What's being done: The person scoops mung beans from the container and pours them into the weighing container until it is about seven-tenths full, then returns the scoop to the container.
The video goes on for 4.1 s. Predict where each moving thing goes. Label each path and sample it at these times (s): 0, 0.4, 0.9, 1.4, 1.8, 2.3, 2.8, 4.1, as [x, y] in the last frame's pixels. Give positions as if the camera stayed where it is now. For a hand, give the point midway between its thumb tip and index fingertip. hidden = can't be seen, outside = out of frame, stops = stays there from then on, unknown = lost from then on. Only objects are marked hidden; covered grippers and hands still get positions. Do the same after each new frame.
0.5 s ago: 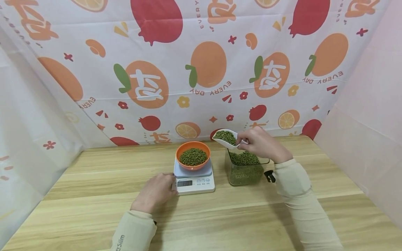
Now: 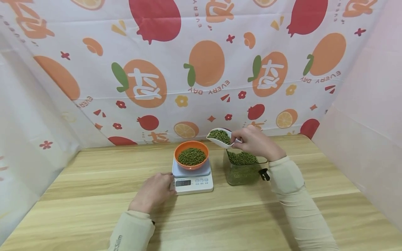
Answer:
white plastic scoop: [221, 139] [219, 139] [213, 140] [209, 142] [207, 142] [202, 144] [201, 148] [206, 146]
right hand: [223, 146] [220, 147] [213, 146] [210, 147] [207, 147] [203, 148] [199, 150] [207, 143]

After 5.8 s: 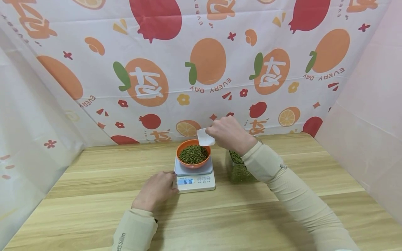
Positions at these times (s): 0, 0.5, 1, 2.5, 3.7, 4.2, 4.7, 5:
white plastic scoop: [205, 137] [206, 138] [209, 138] [229, 134] [239, 142] [241, 144] [244, 146] [245, 147]
right hand: [204, 133] [205, 137] [208, 141] [229, 137] [238, 144] [240, 146] [242, 148] [243, 148]

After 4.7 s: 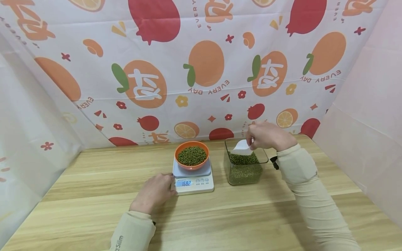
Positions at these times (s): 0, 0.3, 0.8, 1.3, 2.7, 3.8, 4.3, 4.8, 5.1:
white plastic scoop: [242, 148] [243, 148] [245, 156] [248, 159] [252, 163] [247, 166] stops
right hand: [241, 149] [242, 150] [243, 155] [244, 157] [246, 158] [243, 157] stops

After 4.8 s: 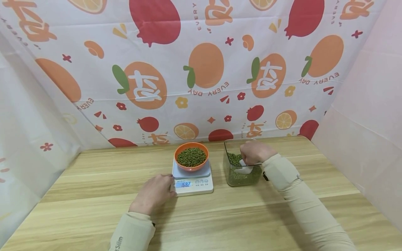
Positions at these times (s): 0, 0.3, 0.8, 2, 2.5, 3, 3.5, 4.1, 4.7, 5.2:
white plastic scoop: [244, 167] [244, 167] [244, 167] [237, 165] [236, 164] [236, 164] [237, 162] [236, 159] [237, 156] [237, 152]
right hand: [241, 159] [242, 160] [240, 162] [233, 163] [234, 163] [233, 164] [233, 164] [233, 163] [234, 160] [236, 158]

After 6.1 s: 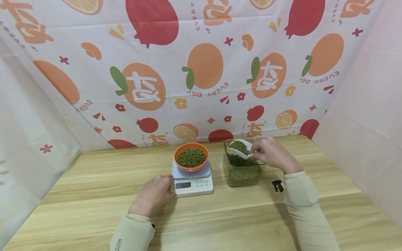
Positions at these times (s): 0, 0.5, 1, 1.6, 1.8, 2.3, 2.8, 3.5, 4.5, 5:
white plastic scoop: [240, 149] [243, 147] [242, 146] [238, 143] [237, 143] [232, 142] [226, 140] [219, 139] [208, 142] [202, 144]
right hand: [241, 156] [244, 156] [243, 155] [239, 151] [238, 151] [233, 150] [228, 148] [220, 147] [210, 146] [203, 148]

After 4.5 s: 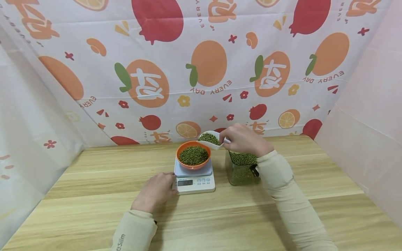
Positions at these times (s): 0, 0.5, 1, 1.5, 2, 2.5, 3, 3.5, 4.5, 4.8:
white plastic scoop: [211, 140] [205, 142] [203, 145] [202, 148] [201, 147] [205, 145] [208, 142] [208, 142] [213, 139] [219, 137]
right hand: [213, 144] [206, 146] [203, 147] [201, 148] [197, 145] [205, 141] [208, 135] [208, 135] [214, 138] [219, 137]

